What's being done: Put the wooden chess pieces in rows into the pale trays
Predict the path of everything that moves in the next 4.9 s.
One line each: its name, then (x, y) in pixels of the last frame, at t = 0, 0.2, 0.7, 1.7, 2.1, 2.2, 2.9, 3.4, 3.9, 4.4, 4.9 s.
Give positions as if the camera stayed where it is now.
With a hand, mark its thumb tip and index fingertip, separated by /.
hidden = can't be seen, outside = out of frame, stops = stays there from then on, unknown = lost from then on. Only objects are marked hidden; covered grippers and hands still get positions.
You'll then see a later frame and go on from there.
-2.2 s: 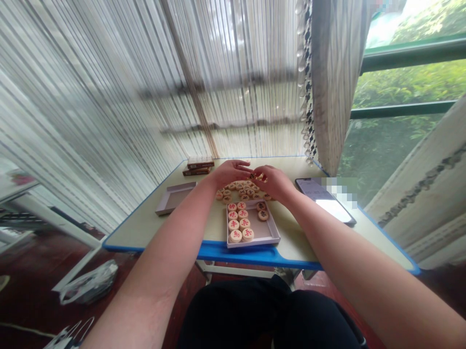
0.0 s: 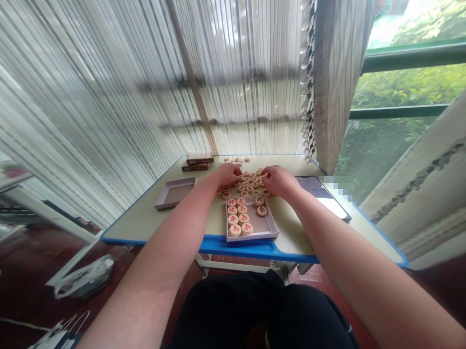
round wooden chess piece: hidden hidden hidden hidden hidden hidden (237, 182) (246, 175) (251, 175) (266, 205) (260, 207)
left hand: (243, 180)/(242, 177) (239, 179)/(242, 175) (236, 176)/(241, 176) (236, 174)/(241, 173) (226, 172)/(230, 170) (225, 175)/(228, 173) (236, 186)/(238, 183) (246, 178)/(249, 172) (248, 164)/(250, 164) (227, 176)/(224, 173) (223, 174)/(221, 179)
right hand: (264, 178)/(261, 176) (266, 177)/(261, 175) (261, 185)/(262, 182) (270, 176)/(270, 173) (270, 176)/(270, 172) (269, 178)/(269, 174) (268, 182)/(267, 180) (254, 179)/(252, 172) (252, 178)/(252, 173) (266, 209)/(267, 202) (262, 214)/(263, 209)

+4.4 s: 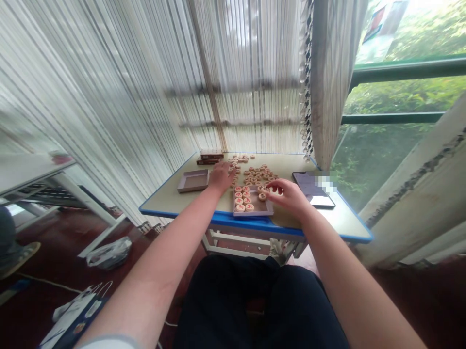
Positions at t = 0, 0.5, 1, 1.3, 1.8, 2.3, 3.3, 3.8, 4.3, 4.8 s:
round wooden chess piece: hidden hidden hidden hidden hidden hidden (237, 171) (258, 180) (262, 187) (259, 203)
left hand: (235, 168)/(233, 166) (232, 166)/(230, 171) (231, 165)/(230, 171) (236, 167)/(236, 171) (239, 169)/(239, 172) (237, 172)/(234, 175) (237, 171)/(238, 168) (256, 182)/(257, 174) (240, 167)/(239, 158) (223, 166)/(218, 159)
right hand: (265, 193)/(267, 189) (263, 197)/(263, 194) (264, 197)/(262, 193) (262, 197)/(260, 193) (263, 197)/(261, 192) (267, 194)/(263, 190) (264, 195)/(263, 191) (262, 191)/(258, 182) (262, 191)/(263, 185) (260, 207)/(263, 202)

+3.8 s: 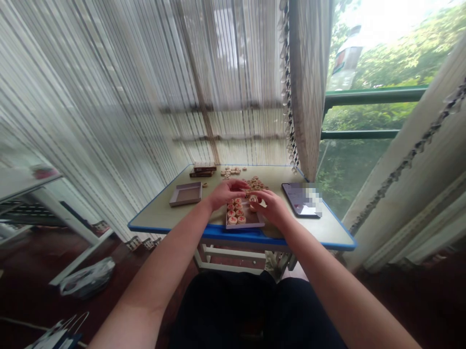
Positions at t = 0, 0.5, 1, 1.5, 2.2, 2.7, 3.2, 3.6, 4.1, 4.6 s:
round wooden chess piece: (249, 192) (253, 198) (250, 214) (250, 215) (254, 215) stops
left hand: (247, 194)/(248, 186) (232, 180)/(231, 171) (215, 178)/(211, 172) (214, 176)/(211, 170) (214, 177)/(215, 175) (215, 179)/(216, 176) (223, 187)/(228, 185) (228, 189)/(229, 186) stops
right hand: (253, 202)/(249, 194) (253, 202)/(253, 197) (251, 218)/(254, 213) (252, 219)/(254, 214) (254, 215)/(256, 216) (256, 214)/(256, 215) (256, 208)/(257, 210) (261, 199)/(261, 200) (269, 193)/(268, 193) (267, 194)/(268, 194)

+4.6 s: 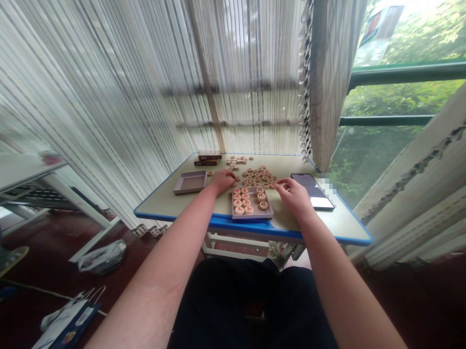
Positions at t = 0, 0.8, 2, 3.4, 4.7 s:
round wooden chess piece: hidden hidden (235, 177) (253, 188) (263, 201)
left hand: (232, 181)/(236, 180) (233, 181)/(234, 176) (237, 181)/(236, 179) (254, 193)/(253, 186) (232, 177)/(232, 176)
right hand: (276, 185)/(277, 185) (276, 185)/(277, 186) (279, 183)/(279, 185) (261, 195)/(253, 187) (264, 207)/(263, 201)

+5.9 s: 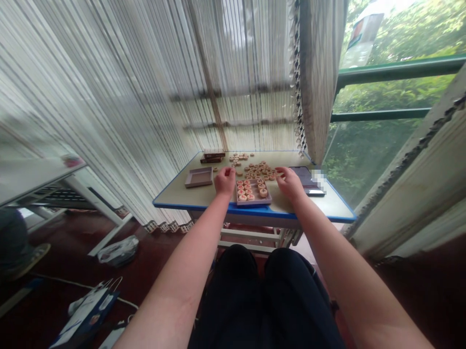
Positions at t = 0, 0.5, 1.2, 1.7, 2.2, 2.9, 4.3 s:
round wooden chess piece: hidden hidden (272, 180) (275, 174) (262, 190) (260, 196) (260, 195)
right hand: (277, 177)/(273, 170) (271, 174)/(272, 168) (277, 177)/(273, 178) (274, 175)/(274, 173) (264, 193)/(261, 187) (260, 199)/(255, 200) (259, 197)/(256, 196)

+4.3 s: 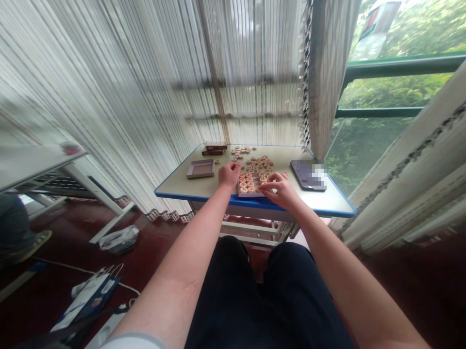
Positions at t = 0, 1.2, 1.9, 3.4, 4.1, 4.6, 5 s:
round wooden chess piece: hidden hidden hidden hidden (275, 167) (269, 177) (268, 189)
left hand: (240, 162)/(240, 170) (240, 162)/(240, 171) (240, 163)/(240, 170) (239, 165)/(238, 166) (235, 168)/(236, 167) stops
right hand: (261, 189)/(258, 189) (268, 191)/(264, 193) (268, 190)/(265, 192) (268, 162)/(267, 164) (275, 166)/(275, 166) (270, 177)/(269, 175) (273, 192)/(268, 189)

